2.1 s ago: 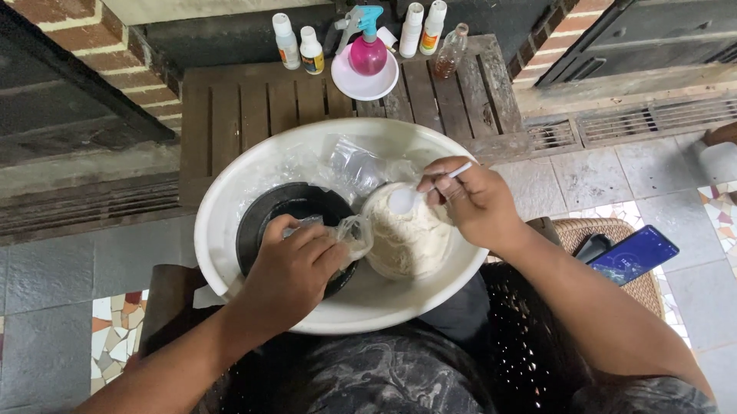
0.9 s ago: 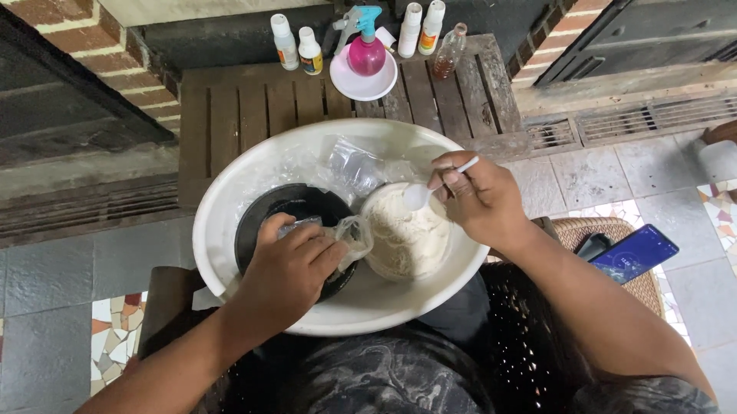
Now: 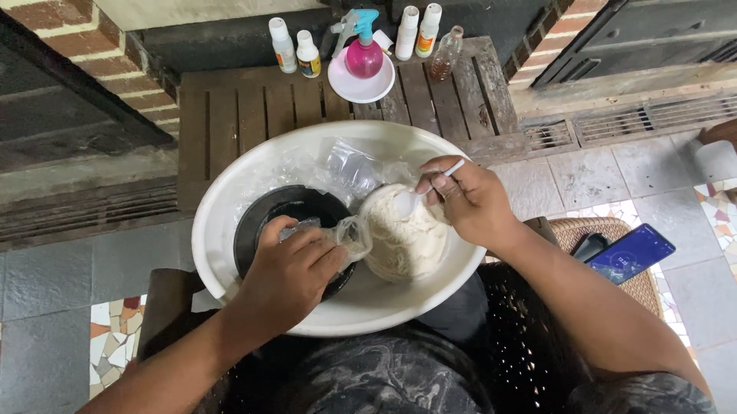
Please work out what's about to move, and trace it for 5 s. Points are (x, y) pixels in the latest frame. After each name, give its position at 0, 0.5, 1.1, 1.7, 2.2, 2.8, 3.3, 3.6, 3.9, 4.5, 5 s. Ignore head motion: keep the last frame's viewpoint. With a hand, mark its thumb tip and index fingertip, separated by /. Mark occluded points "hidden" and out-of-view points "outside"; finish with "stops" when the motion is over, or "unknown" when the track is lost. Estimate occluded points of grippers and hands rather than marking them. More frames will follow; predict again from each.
white plastic spoon: (428, 189) (432, 192) (428, 196) (407, 197) (440, 179) (446, 186) (451, 185) (451, 187) (445, 191) (448, 194) (444, 210)
right hand: (438, 176)/(423, 171) (455, 171)/(440, 167) (450, 187)/(430, 179) (410, 191)/(400, 191) (445, 168)/(437, 170) (443, 168)/(437, 172) (449, 166)/(443, 170) (449, 167)/(442, 170) (436, 175)/(432, 177) (441, 185)/(437, 187) (437, 205)/(437, 209)

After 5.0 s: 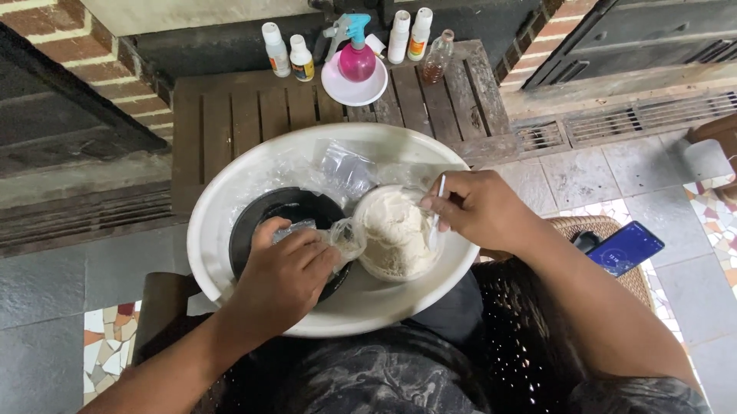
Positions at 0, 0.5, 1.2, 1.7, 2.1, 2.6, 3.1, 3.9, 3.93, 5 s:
white plastic spoon: (438, 209) (431, 221) (431, 190) (414, 201) (434, 191) (435, 184) (423, 200) (423, 198) (421, 200) (424, 193)
right hand: (431, 204)/(431, 208) (424, 218)/(425, 219) (431, 181)/(442, 178) (404, 201)/(408, 201) (431, 185)/(435, 190) (437, 176)/(440, 178) (421, 187)/(425, 188) (429, 184)/(427, 172) (428, 184)/(425, 172) (428, 179)/(428, 166)

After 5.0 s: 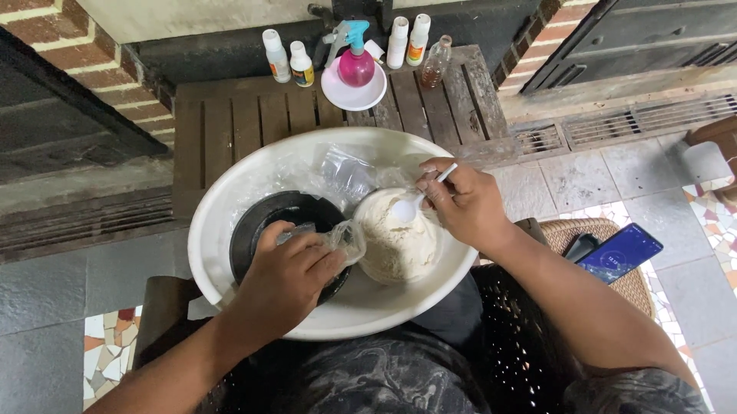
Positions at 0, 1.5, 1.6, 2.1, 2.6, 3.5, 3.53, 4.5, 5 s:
right hand: (426, 181)/(426, 169) (426, 175)/(426, 174) (426, 178)/(425, 177) (425, 177)/(424, 176) (434, 177)/(430, 176) (427, 171)/(427, 169) (428, 169)/(428, 167) (434, 188)/(426, 187) (421, 173)/(420, 173)

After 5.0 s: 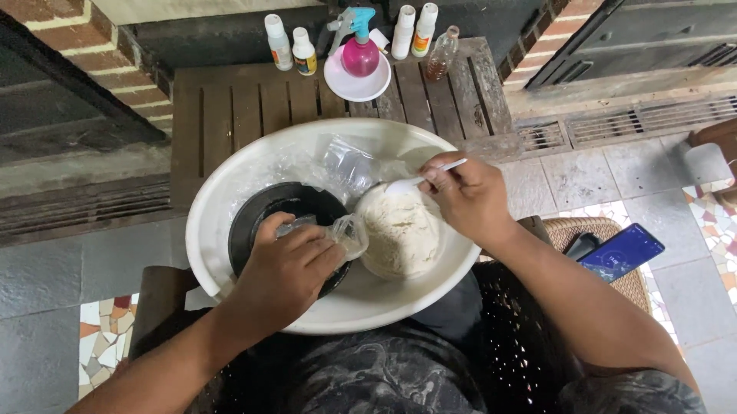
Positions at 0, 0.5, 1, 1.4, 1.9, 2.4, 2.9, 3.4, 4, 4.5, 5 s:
white plastic spoon: (424, 178) (425, 180) (429, 177) (427, 178) (439, 178) (381, 240) (425, 179) (422, 182) stops
small zip bag of powder: hidden hidden hidden hidden hidden hidden hidden (302, 246) (302, 246) (292, 224) (281, 210)
left hand: (332, 261)/(340, 253) (331, 263)/(340, 251) (331, 263)/(341, 253) (332, 265)/(338, 253) (329, 261)/(338, 251) (331, 259)/(341, 253) (334, 259)/(336, 247) (285, 192)/(297, 185) (279, 217)/(275, 206) (273, 212)/(281, 210) (320, 251)/(321, 225)
right hand: (428, 167)/(426, 167) (431, 165)/(431, 168) (431, 163)/(432, 165) (431, 164)/(431, 168) (456, 151)/(450, 155) (378, 246)/(375, 237) (427, 165)/(428, 162) (425, 168)/(427, 167) (423, 176)/(425, 174) stops

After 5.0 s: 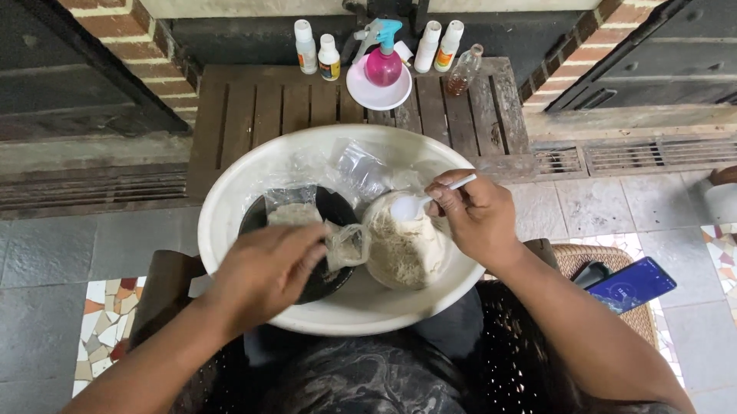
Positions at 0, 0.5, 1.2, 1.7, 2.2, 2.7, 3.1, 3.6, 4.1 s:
white plastic spoon: (431, 198) (435, 194) (430, 198) (445, 190) (379, 258) (422, 196) (426, 193) (437, 189) (386, 238)
left hand: (325, 253)/(329, 227) (332, 273)/(343, 259) (321, 271)/(338, 270) (330, 271)/(339, 263) (337, 268)/(337, 260) (333, 271)/(336, 263) (329, 272)/(337, 263) (331, 271)/(337, 262) (335, 271)/(342, 261)
right hand: (434, 188)/(436, 187) (438, 183)/(439, 182) (432, 187)/(432, 186) (456, 173)/(454, 172) (376, 261)/(372, 254) (426, 190)/(428, 188) (436, 182)/(433, 184) (446, 173)/(444, 175) (386, 244)/(387, 237)

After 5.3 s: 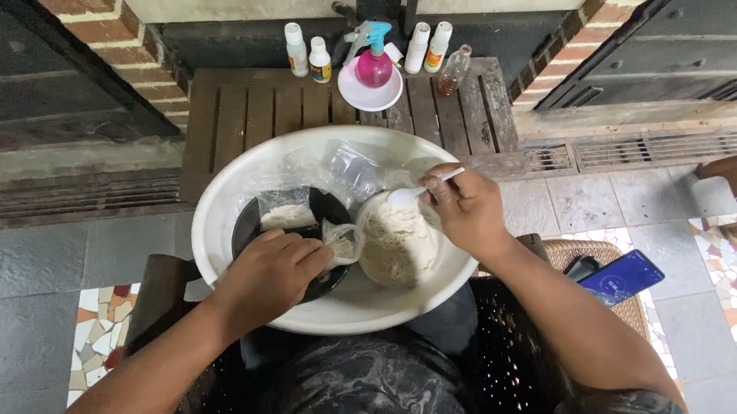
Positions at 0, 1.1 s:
white plastic spoon: (423, 189) (387, 232)
right hand: (431, 175)/(427, 177) (410, 228)/(391, 227)

